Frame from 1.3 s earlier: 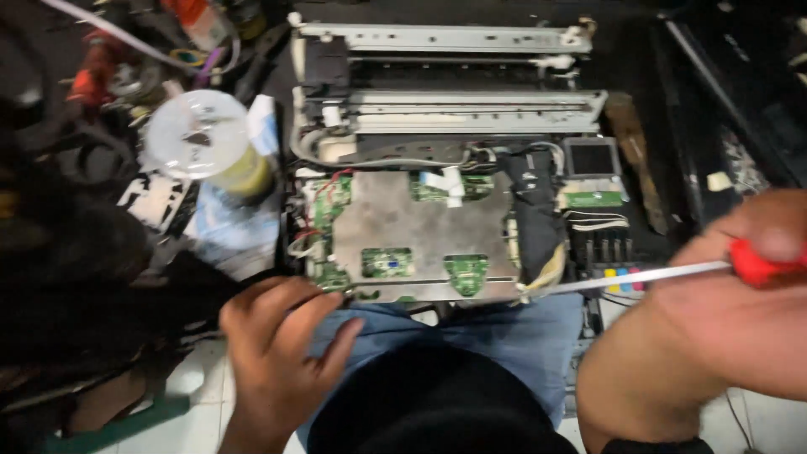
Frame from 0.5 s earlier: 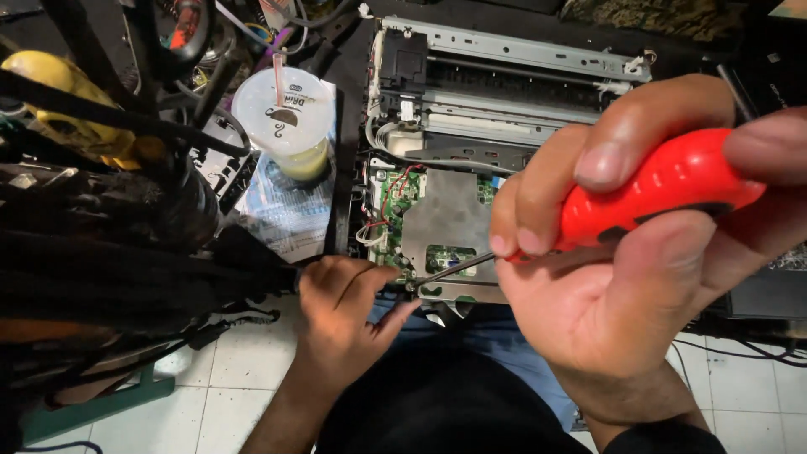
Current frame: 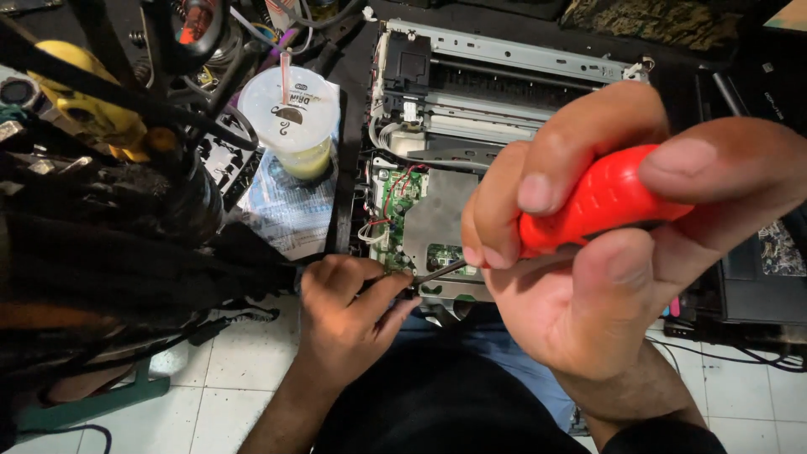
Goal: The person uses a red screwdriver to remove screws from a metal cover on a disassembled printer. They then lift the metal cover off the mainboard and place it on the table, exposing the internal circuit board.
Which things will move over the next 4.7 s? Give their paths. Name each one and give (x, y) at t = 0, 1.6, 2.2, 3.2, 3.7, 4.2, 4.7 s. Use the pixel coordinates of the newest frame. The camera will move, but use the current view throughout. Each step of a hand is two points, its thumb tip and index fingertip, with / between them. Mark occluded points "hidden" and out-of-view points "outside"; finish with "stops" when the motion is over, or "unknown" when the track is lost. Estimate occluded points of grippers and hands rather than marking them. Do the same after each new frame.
red-handled screwdriver: hidden hidden hidden (763, 232) outside outside (789, 246)
small silver screw: (414, 284) hidden hidden (458, 314) (472, 267) hidden hidden
left hand: (420, 293)/(406, 278) (442, 289)/(437, 277) (449, 284)/(437, 282) (426, 314)/(408, 276) (536, 293)/(530, 257) (539, 196)/(556, 210) (596, 202)/(597, 182)
right hand: (643, 248)/(663, 175) (539, 368)/(549, 212) (616, 318)/(481, 111) outside outside outside (779, 195)/(773, 173)

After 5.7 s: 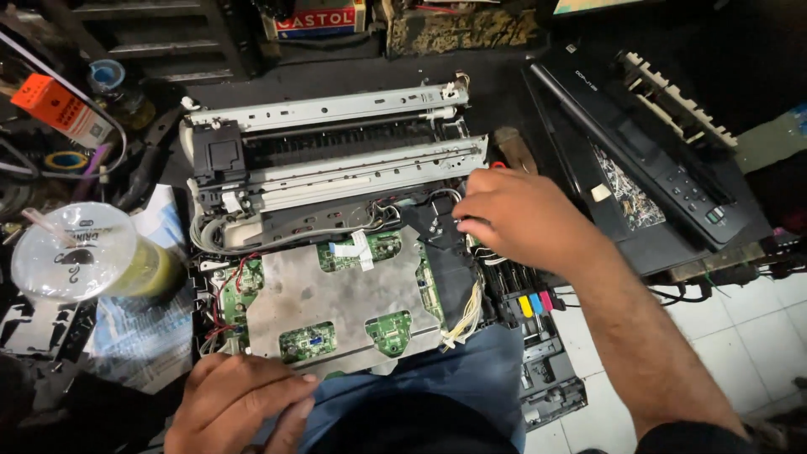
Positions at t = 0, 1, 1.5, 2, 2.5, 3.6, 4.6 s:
left hand: (311, 393)/(316, 381) (289, 407)/(290, 392) (295, 405)/(295, 393) (298, 369)/(287, 340) (289, 383)/(282, 355) (320, 402)/(256, 306) (318, 407)/(247, 303)
right hand: (465, 228)/(463, 222) (453, 224)/(458, 229) (466, 221)/(459, 215) (637, 289)/(623, 287) (453, 269)/(425, 196) (429, 371)/(426, 297) (418, 359)/(408, 318)

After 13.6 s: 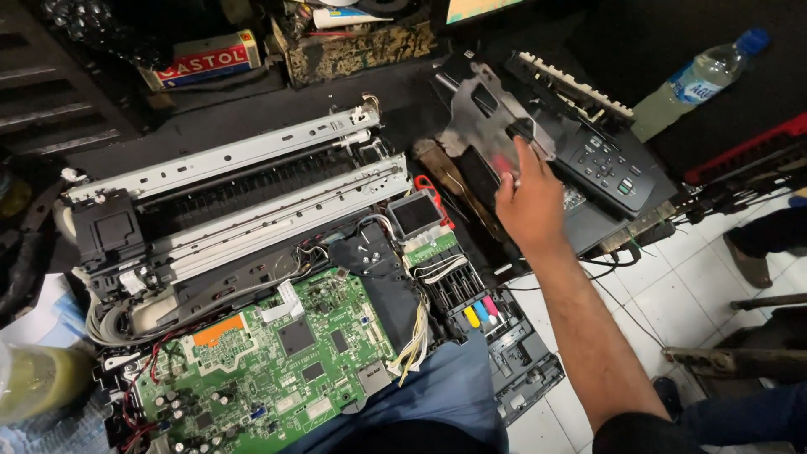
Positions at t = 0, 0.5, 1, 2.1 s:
gray metal cover plate with cutouts: (494, 122) (484, 116) (486, 125) (414, 193)
right hand: (505, 176)/(516, 138) (491, 187)/(505, 137) (508, 195)/(521, 164) (373, 430)/(363, 423)

